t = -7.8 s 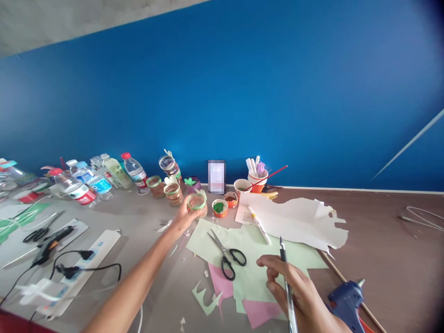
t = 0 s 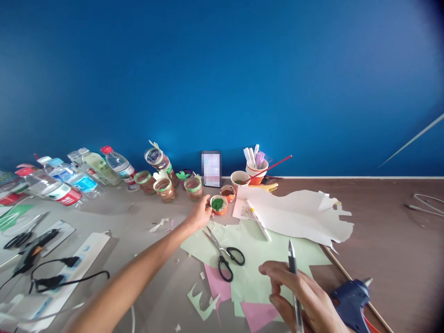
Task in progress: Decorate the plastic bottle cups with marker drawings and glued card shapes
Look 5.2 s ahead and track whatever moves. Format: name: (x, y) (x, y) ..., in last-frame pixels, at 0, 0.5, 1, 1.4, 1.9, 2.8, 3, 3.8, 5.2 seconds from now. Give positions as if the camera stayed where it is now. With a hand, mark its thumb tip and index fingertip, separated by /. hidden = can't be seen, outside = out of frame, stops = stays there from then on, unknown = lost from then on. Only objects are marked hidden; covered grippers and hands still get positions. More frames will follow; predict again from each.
black and clear pen: (295, 286) (294, 287) (294, 291) (294, 295) (285, 313) (231, 228) (224, 198) (220, 189) (222, 187)
left hand: (209, 208)/(211, 196) (206, 203)/(210, 195) (205, 201)/(210, 193) (185, 231)/(191, 233) (199, 249)/(202, 254) (216, 270)/(212, 270) stops

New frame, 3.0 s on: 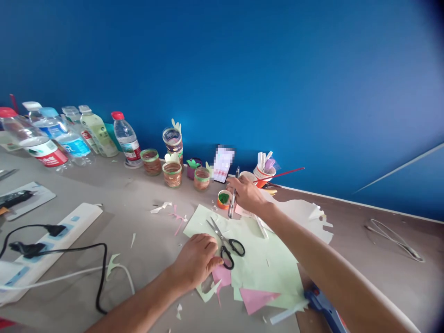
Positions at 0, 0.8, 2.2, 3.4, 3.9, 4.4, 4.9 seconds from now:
black and clear pen: (234, 192) (227, 184) (232, 182) (235, 260) (232, 259) (239, 257) (250, 254)
black-handled scissors: (225, 243) (225, 243) (225, 243) (225, 244) (224, 243) (231, 242) (245, 239)
large light green card sheet: (250, 245) (250, 245) (250, 245) (250, 245) (250, 245) (227, 235) (235, 240)
left hand: (222, 258)/(215, 258) (221, 257)/(216, 255) (222, 257)/(216, 255) (211, 242)/(214, 243) (191, 222)/(194, 219) stops
right hand: (233, 189)/(228, 183) (227, 179)/(222, 175) (231, 175)/(226, 170) (237, 253)/(231, 247) (239, 255)/(229, 250) (251, 259)/(235, 252) (261, 253)/(247, 247)

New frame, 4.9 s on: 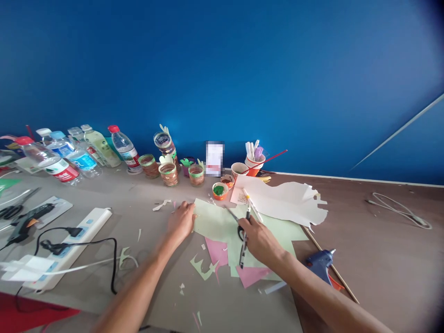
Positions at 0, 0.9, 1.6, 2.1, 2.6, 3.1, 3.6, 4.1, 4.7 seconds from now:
twine-wrapped plastic cup with green rim and paper ears: (197, 175) (197, 175) (197, 175) (197, 175) (197, 175) (197, 175) (197, 175) (200, 178) (229, 215)
black and clear pen: (245, 237) (246, 255) (264, 255) (265, 257) (256, 258) (258, 264) (258, 263) (264, 262) (249, 230)
black-handled scissors: (240, 225) (238, 237) (253, 238) (252, 241) (245, 235) stops
left hand: (192, 215)/(195, 210) (192, 215)/(199, 211) (204, 216)/(212, 216) (197, 243)/(204, 245) (191, 216)/(195, 210) (168, 184)/(157, 175) (188, 182)/(192, 174) (194, 176)/(197, 178) (232, 198)/(222, 205)
right hand: (254, 235)/(242, 231) (256, 249)/(242, 246) (268, 250)/(254, 244) (268, 251)/(256, 244) (260, 251)/(247, 243) (259, 253)/(247, 246) (259, 252)/(247, 247) (264, 253)/(251, 243) (236, 229)/(238, 206)

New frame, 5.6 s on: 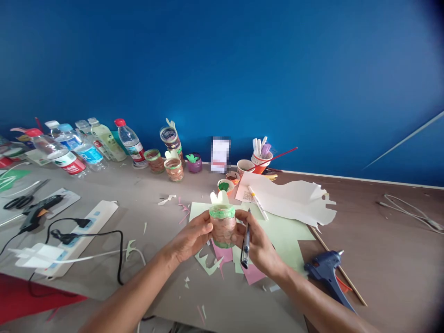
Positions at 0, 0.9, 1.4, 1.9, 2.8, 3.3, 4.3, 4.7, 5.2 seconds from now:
twine-wrapped plastic cup with green rim and paper ears: (223, 226) (193, 205) (192, 204) (188, 201) (187, 201) (189, 202) (198, 207) (206, 213) (204, 213)
black and clear pen: (246, 240) (243, 246) (245, 252) (239, 252) stops
left hand: (213, 224)/(226, 214) (183, 208)/(194, 196) (182, 206)/(194, 197) (178, 203)/(191, 195) (178, 202)/(191, 193) (180, 203)/(191, 195) (191, 208)/(202, 200) (197, 214)/(207, 205) (196, 212)/(205, 205)
right hand: (230, 235)/(232, 219) (248, 239)/(237, 231) (261, 248)/(236, 235) (228, 236)/(220, 234) (216, 245)/(210, 247) (236, 223)/(238, 226) (250, 238)/(244, 244) (349, 296)/(351, 277) (349, 291)/(344, 275)

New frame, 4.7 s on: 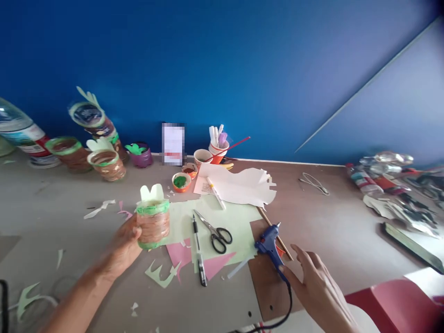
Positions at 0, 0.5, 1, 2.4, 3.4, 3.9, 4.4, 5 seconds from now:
blue hot glue gun: (268, 242) (273, 241) hidden (188, 257) (187, 259) (190, 257) (199, 250) (200, 245)
left hand: (139, 227)/(156, 211) (139, 224)/(155, 210) (139, 232)/(161, 214) (150, 233)/(166, 211) (151, 231)/(165, 211) (152, 233)/(166, 210) (148, 230)/(164, 209) (144, 233)/(165, 211)

